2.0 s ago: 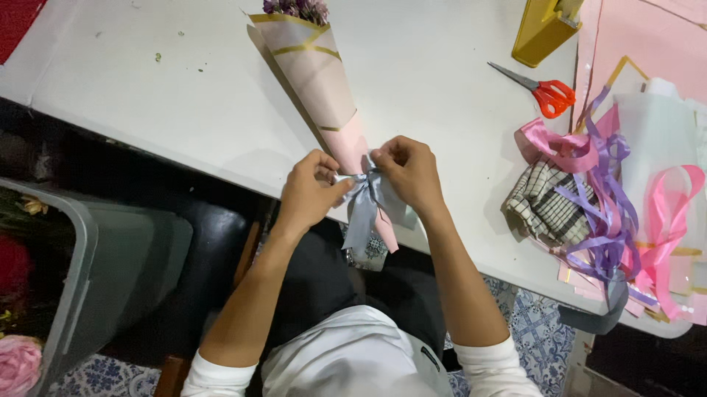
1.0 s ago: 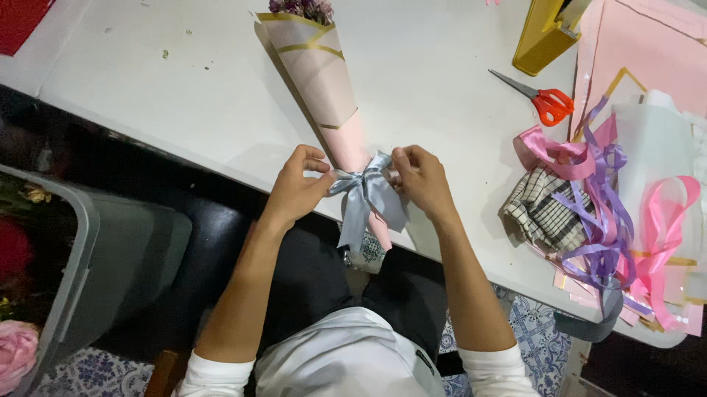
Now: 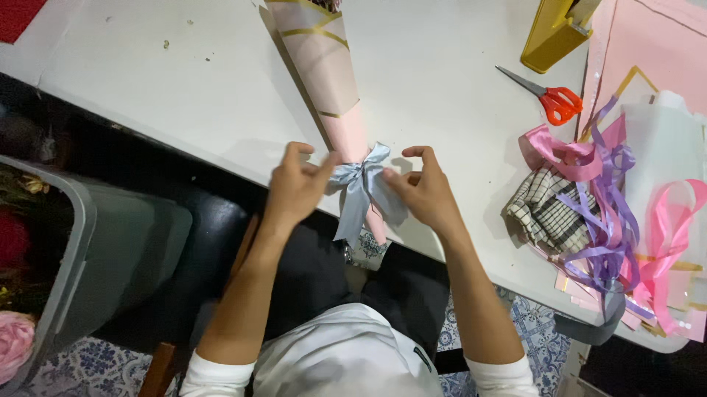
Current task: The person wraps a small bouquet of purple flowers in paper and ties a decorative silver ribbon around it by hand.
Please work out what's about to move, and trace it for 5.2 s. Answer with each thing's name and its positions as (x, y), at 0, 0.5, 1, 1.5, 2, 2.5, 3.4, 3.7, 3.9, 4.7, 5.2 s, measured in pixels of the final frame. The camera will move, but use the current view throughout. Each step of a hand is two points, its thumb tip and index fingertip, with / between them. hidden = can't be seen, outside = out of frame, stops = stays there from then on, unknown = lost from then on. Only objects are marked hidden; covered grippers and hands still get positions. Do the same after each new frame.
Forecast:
purple flower bouquet in pink paper with silver bow: (336, 97) (336, 97) (335, 95) (334, 78) (347, 56) (360, 60) (375, 64) (374, 70) (372, 72) (382, 67) (389, 68)
left hand: (331, 154)/(313, 153) (333, 166)/(318, 142) (359, 122)/(303, 96) (351, 119)/(338, 83) (390, 106)/(345, 31) (382, 107)/(347, 25) (396, 118)/(368, 24) (395, 124)/(373, 38) (391, 121)/(365, 32) (400, 125)/(376, 30) (413, 140)/(396, 55)
right hand: (389, 173)/(404, 162) (399, 222)/(407, 192) (352, 257)/(367, 221) (358, 233)/(381, 193) (345, 184)/(375, 129) (335, 176)/(350, 164) (348, 187)/(354, 159) (353, 184)/(359, 164) (365, 188)/(371, 137) (402, 188)/(393, 142) (395, 183)/(366, 159)

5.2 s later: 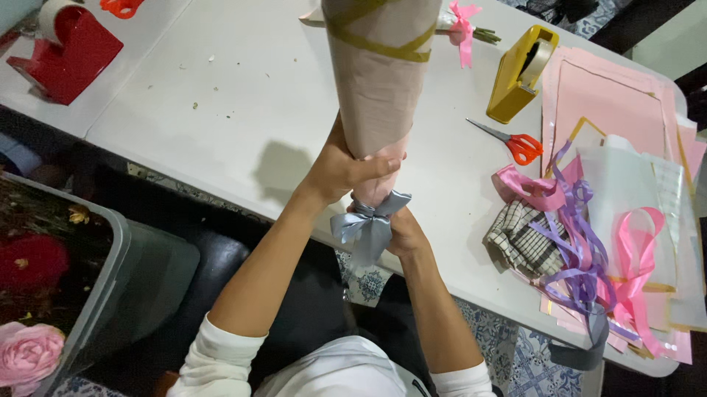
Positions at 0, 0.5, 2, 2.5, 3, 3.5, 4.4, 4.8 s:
purple flower bouquet in pink paper with silver bow: (376, 117) (353, 116) (411, 81) (399, 47) (404, 33) (404, 44) (375, 17) (311, 18)
left hand: (397, 170)/(381, 107) (383, 161)/(376, 120) (423, 132)/(417, 67) (426, 70)/outside (402, 94)/(397, 48) (408, 89)/(406, 29) (393, 37)/outside (326, 25)/outside
right hand: (386, 209)/(361, 191) (394, 212)/(360, 201) (361, 160)/(354, 150) (370, 144)/(358, 130) (370, 157)/(367, 123) (408, 93)/(414, 49) (438, 128)/(420, 96) (437, 128)/(428, 98)

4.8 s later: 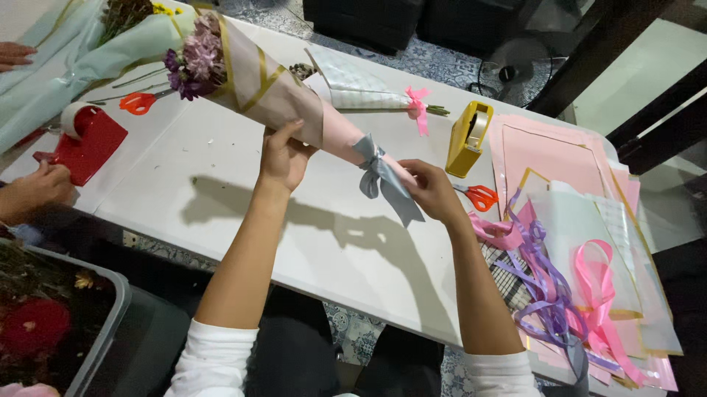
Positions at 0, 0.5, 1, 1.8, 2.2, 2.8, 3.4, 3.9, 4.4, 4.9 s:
purple flower bouquet in pink paper with silver bow: (293, 114) (293, 112) (329, 98) (370, 105) (365, 107) (364, 113) (367, 124) (365, 127) (356, 128) (361, 133)
left hand: (304, 118)/(294, 98) (304, 114)/(291, 106) (334, 106)/(313, 81) (376, 111)/(367, 75) (375, 110)/(361, 76) (372, 115)/(357, 93) (375, 126)/(366, 104) (374, 128)/(365, 105) (361, 129)/(351, 116) (363, 134)/(357, 108)
right hand: (401, 188)/(391, 164) (386, 204)/(369, 181) (407, 185)/(412, 173) (370, 181)/(387, 182) (387, 186)/(407, 171) (370, 192)/(370, 194) (359, 215)/(366, 201) (366, 212)/(364, 206) (367, 263)/(358, 225) (372, 236)/(354, 222)

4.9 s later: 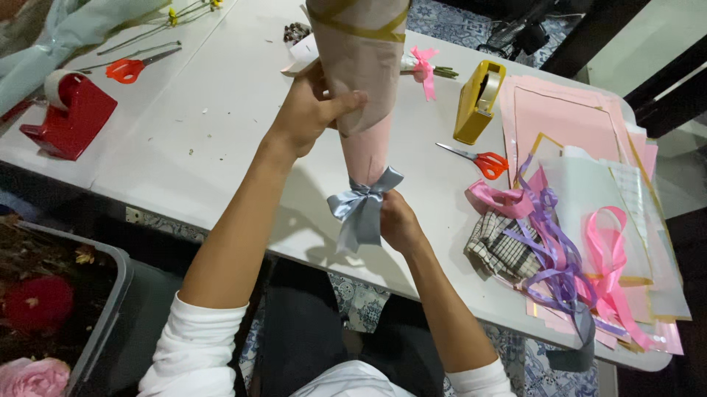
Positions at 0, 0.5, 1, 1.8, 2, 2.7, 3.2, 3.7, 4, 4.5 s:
purple flower bouquet in pink paper with silver bow: (363, 94) (385, 86) (373, 103) (381, 90) (374, 92) (389, 98) (385, 98) (380, 97) (323, 51) (294, 130)
left hand: (365, 92)/(359, 64) (366, 197)/(348, 122) (380, 185)/(365, 106) (392, 119)/(377, 69) (376, 111)/(367, 63) (394, 112)/(393, 67) (392, 121)/(395, 80) (387, 118)/(388, 81) (342, 63)/(319, 40) (310, 111)/(263, 109)
right hand: (376, 206)/(357, 192) (378, 190)/(372, 171) (380, 200)/(370, 180) (385, 116)/(389, 77) (383, 115)/(390, 77) (389, 116)/(396, 78) (385, 118)/(389, 86) (387, 118)/(391, 84) (416, 148)/(405, 120) (407, 219)/(386, 179)

